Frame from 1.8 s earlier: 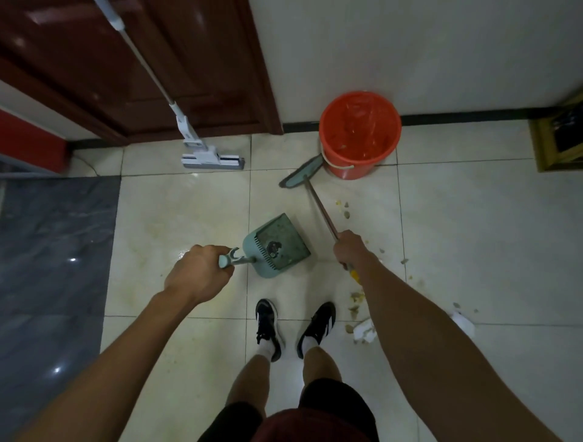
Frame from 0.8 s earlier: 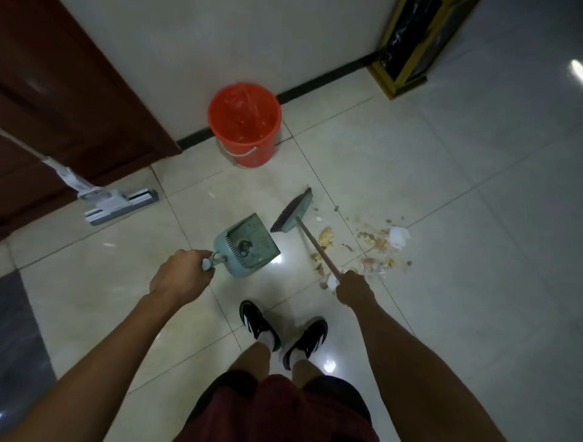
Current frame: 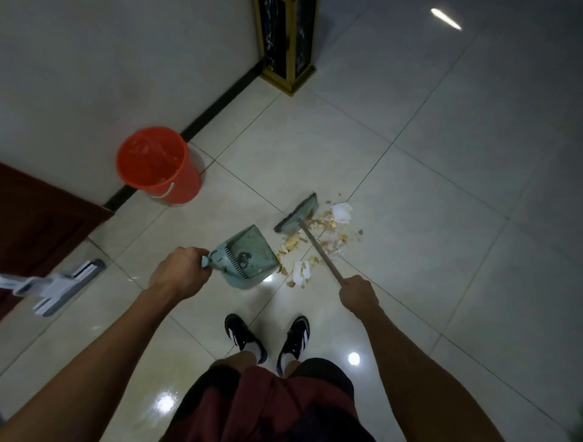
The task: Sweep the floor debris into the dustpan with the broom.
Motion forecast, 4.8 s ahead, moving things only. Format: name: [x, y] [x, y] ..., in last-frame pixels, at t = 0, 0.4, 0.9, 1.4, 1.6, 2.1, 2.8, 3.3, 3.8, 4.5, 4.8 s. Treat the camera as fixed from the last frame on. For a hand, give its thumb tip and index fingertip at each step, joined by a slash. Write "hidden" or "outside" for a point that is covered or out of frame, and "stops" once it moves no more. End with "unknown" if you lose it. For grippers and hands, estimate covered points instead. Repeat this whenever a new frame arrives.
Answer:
green broom with yellow-tipped handle: [310, 236] [320, 196] [315, 192] [297, 225] [303, 243] [288, 248] [241, 241] [295, 239] [337, 262] [361, 308] [376, 303]
green long-handled dustpan: [244, 258] [235, 220] [243, 180] [246, 195] [251, 211] [229, 251] [187, 271] [253, 274] [310, 316] [375, 394] [378, 378]
pile of food scraps, tissues and plastic: [317, 242] [317, 242] [317, 242] [308, 247] [307, 253] [308, 248] [308, 248] [308, 248] [316, 246] stops
left hand: [206, 265]/[210, 264] [201, 225]/[202, 226] [201, 182]/[202, 185] [211, 194]/[210, 197] [215, 213]/[213, 218] [186, 266]/[188, 265] [150, 292]/[152, 292] [226, 314]/[225, 313] [295, 357]/[296, 354] outside/[368, 437] [378, 423]/[375, 420]
right hand: [346, 289]/[345, 289] [329, 243]/[329, 247] [303, 230]/[307, 233] [276, 274]/[279, 277] [299, 293]/[299, 295] [318, 297]/[318, 295] [280, 260]/[282, 258] [337, 247]/[330, 244] [395, 262]/[390, 262] [424, 293]/[416, 288] [434, 283]/[426, 280]

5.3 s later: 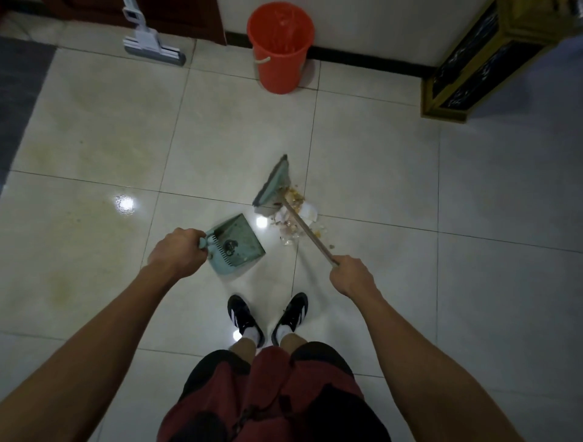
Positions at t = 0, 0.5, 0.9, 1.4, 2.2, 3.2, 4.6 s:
green broom with yellow-tipped handle: [292, 211] [312, 175] [323, 199] [283, 228] [256, 256] [234, 236] [331, 269]
green long-handled dustpan: [231, 245] [248, 231] [247, 226] [237, 229] [218, 248] [179, 266] [217, 301]
pile of food scraps, tissues and plastic: [297, 217] [297, 217] [297, 217] [274, 228] [251, 239] [229, 253] [241, 270]
left hand: [202, 249]/[204, 249] [219, 234]/[221, 235] [216, 229]/[217, 228] [213, 230]/[214, 228] [196, 250]/[196, 248] [148, 266]/[147, 266] [188, 293]/[194, 287]
right hand: [338, 270]/[336, 259] [345, 250]/[341, 244] [345, 240]/[348, 237] [309, 276]/[311, 271] [290, 300]/[279, 296] [253, 271]/[250, 265] [345, 336]/[345, 329]

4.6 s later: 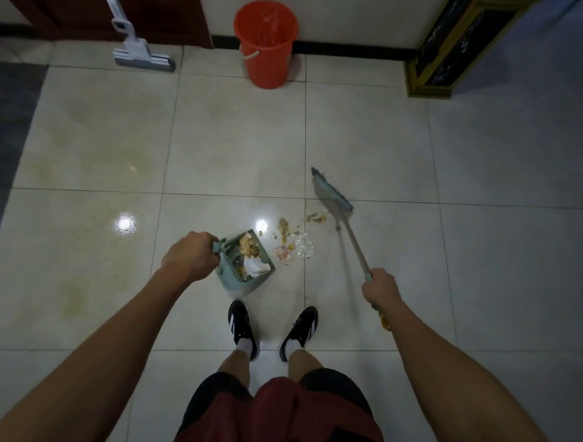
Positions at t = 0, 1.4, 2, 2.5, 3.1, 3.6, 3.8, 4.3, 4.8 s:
green broom with yellow-tipped handle: [347, 225] [253, 278] [236, 251] [193, 226] [209, 253] [237, 260] [243, 235] [245, 244] [213, 298]
green long-handled dustpan: [243, 262] [216, 262] [174, 267] [136, 282] [140, 288] [164, 302] [163, 304] [152, 297] [157, 305]
pile of food scraps, tissues and plastic: [253, 256] [226, 256] [191, 259] [155, 274] [159, 278] [181, 288] [180, 291] [168, 287] [173, 293]
left hand: [215, 254]/[219, 250] [192, 254]/[196, 255] [138, 270]/[141, 272] [96, 291]/[98, 293] [98, 294]/[100, 295] [121, 309]/[125, 305] [117, 310]/[123, 306] [113, 309]/[116, 311] [124, 325]/[124, 325]
right hand: [370, 285]/[369, 281] [273, 331]/[267, 327] [265, 307]/[268, 288] [219, 271]/[220, 266] [240, 300]/[235, 301] [267, 315]/[262, 311] [264, 312]/[269, 294] [270, 286]/[276, 281] [244, 343]/[246, 335]

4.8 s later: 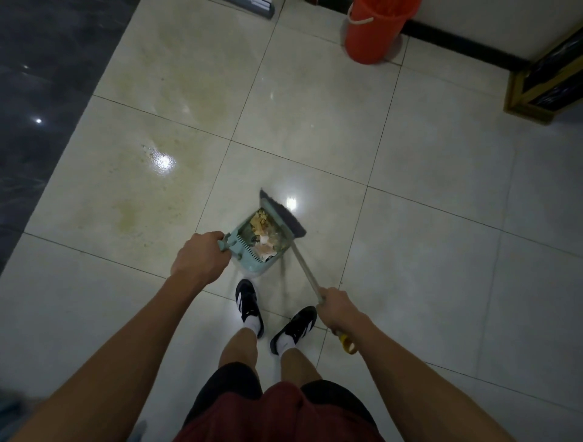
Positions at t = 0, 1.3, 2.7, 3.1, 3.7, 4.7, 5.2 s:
green broom with yellow-tipped handle: [297, 252] [253, 233] [308, 283] [331, 268] [290, 286] [256, 283] [232, 284]
green long-handled dustpan: [258, 242] [189, 262] [232, 283] [236, 287] [223, 281] [167, 294] [167, 287]
pile of food scraps, tissues and plastic: [264, 236] [196, 256] [240, 279] [244, 283] [231, 276] [174, 288] [172, 281]
left hand: [225, 250]/[224, 251] [148, 270]/[144, 278] [193, 285]/[197, 276] [199, 279]/[202, 272] [190, 276]/[196, 272] [129, 288]/[132, 283] [130, 285]/[136, 283]
right hand: [322, 304]/[320, 297] [284, 281]/[287, 267] [325, 339]/[322, 329] [347, 345]/[351, 327] [298, 351]/[305, 335] [278, 363]/[288, 340] [249, 347]/[257, 328]

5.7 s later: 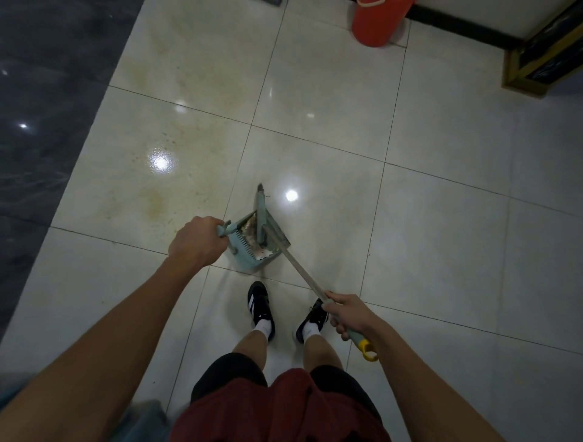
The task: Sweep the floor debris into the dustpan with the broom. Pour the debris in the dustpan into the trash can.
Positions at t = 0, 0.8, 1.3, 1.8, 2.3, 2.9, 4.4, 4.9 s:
green broom with yellow-tipped handle: [288, 255] [303, 239] [294, 248] [265, 255] [295, 232] [398, 162] outside outside
green long-handled dustpan: [254, 242] [234, 246] [233, 242] [228, 243] [243, 220] [353, 138] outside outside
pile of food scraps, tissues and plastic: [255, 239] [244, 237] [243, 237] [240, 239] [254, 213] [306, 158] outside outside
left hand: [224, 238]/[225, 240] [197, 246]/[195, 245] [195, 243]/[195, 242] [194, 240]/[194, 242] [207, 223]/[207, 223] [309, 135]/[309, 139] outside outside
right hand: [326, 308]/[321, 294] [353, 303]/[349, 280] [320, 298]/[319, 289] [302, 308]/[300, 290] [340, 296]/[337, 274] [420, 232]/[414, 216] outside outside

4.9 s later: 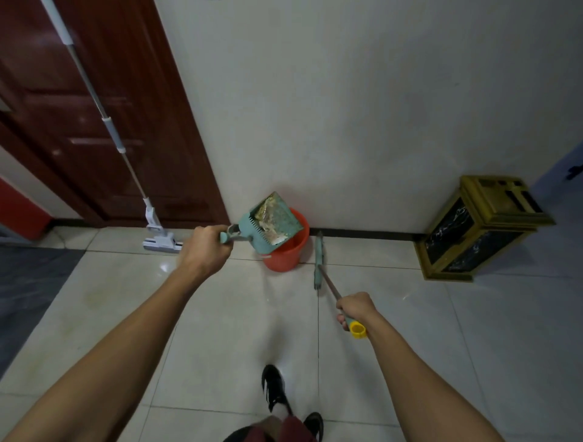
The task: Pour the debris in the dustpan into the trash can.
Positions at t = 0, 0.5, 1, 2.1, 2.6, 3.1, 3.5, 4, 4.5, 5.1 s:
green broom with yellow-tipped handle: [327, 279] [322, 247] [337, 236] [354, 237] [352, 248] [317, 289] [276, 385] outside outside outside
green long-handled dustpan: [269, 224] [268, 202] [286, 194] [302, 189] [311, 203] [252, 241] [174, 416] outside outside outside
pile of food scraps, tissues and plastic: [271, 219] [272, 217] [280, 233] [289, 243] [289, 243] [289, 243] [289, 243] hidden hidden hidden
left hand: [229, 240]/[233, 233] [249, 226]/[254, 223] [274, 223]/[278, 222] [312, 232]/[310, 228] [313, 238]/[315, 236] [254, 289]/[253, 279] outside outside outside outside
right hand: [341, 310]/[340, 311] [334, 268]/[333, 270] [351, 256]/[351, 256] [368, 256]/[366, 256] [367, 269]/[366, 269] [327, 305]/[325, 301] [296, 399]/[293, 399] outside outside outside

